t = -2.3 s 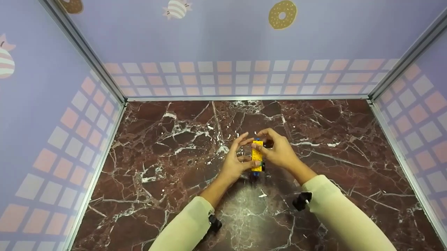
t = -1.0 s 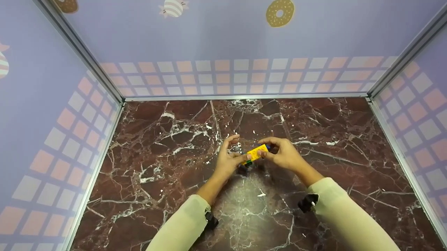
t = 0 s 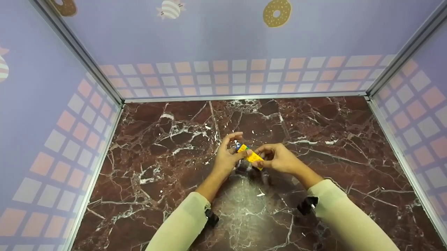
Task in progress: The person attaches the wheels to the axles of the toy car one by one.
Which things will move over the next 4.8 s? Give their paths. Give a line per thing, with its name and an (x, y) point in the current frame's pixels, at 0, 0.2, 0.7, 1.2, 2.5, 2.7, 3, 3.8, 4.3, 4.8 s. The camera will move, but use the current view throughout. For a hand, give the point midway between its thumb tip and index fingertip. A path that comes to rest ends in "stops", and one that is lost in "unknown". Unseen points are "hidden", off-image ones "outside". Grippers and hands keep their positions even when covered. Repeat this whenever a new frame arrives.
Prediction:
left hand: (244, 139) (244, 138) (244, 139) (245, 139) (249, 148) (248, 148) (245, 146) stops
right hand: (251, 158) (251, 159) (248, 160) (248, 158) (252, 153) (252, 154) (253, 154) (266, 149) (274, 148) (278, 149)

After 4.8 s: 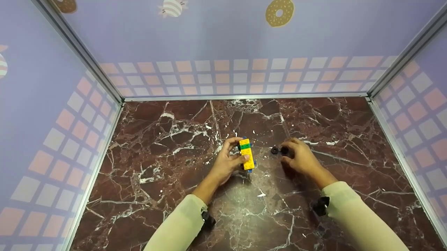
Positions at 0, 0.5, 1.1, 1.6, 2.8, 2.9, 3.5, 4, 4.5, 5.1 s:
small black toy wheel: (284, 151) (284, 151) (284, 151) (284, 151) (285, 150) (284, 149) (274, 144) (263, 145) (258, 147) (259, 148)
right hand: (279, 149) (280, 149) (279, 148) (280, 148) (281, 147) (281, 146) (270, 141) (260, 144) (257, 145) (256, 145)

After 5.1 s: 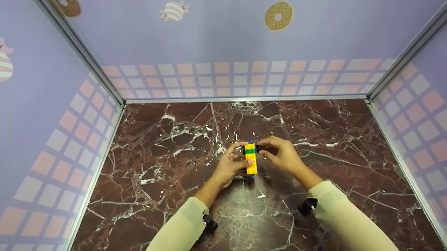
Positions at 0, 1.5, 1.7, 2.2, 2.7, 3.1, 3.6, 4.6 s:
right hand: (256, 146) (253, 145) (254, 145) (254, 143) (254, 143) (254, 142) (254, 141) (267, 145)

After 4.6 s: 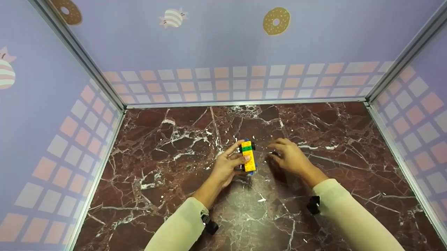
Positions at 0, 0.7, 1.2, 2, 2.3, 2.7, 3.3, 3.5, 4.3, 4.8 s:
small black toy wheel: (275, 154) (274, 160) (275, 160) (273, 158) (273, 158) (273, 157) (269, 159) (266, 160) (261, 166) (260, 166)
right hand: (267, 149) (271, 156) (272, 157) (270, 156) (271, 156) (269, 155) (265, 156) (262, 158) (259, 164) (257, 164)

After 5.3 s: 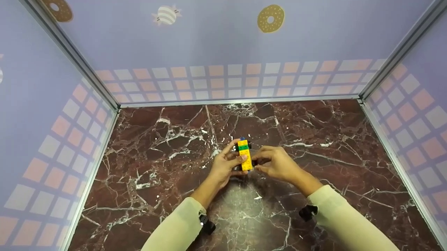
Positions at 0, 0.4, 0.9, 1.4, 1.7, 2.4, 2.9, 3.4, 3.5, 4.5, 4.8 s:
small black toy wheel: (250, 145) (249, 144) (249, 144) (249, 143) (250, 143) (252, 145) (255, 151) (255, 153) (256, 153) hidden hidden
left hand: (240, 145) (239, 144) (239, 144) (239, 143) (241, 144) (242, 144) (245, 146) (244, 149) (244, 149) (245, 155) (245, 154)

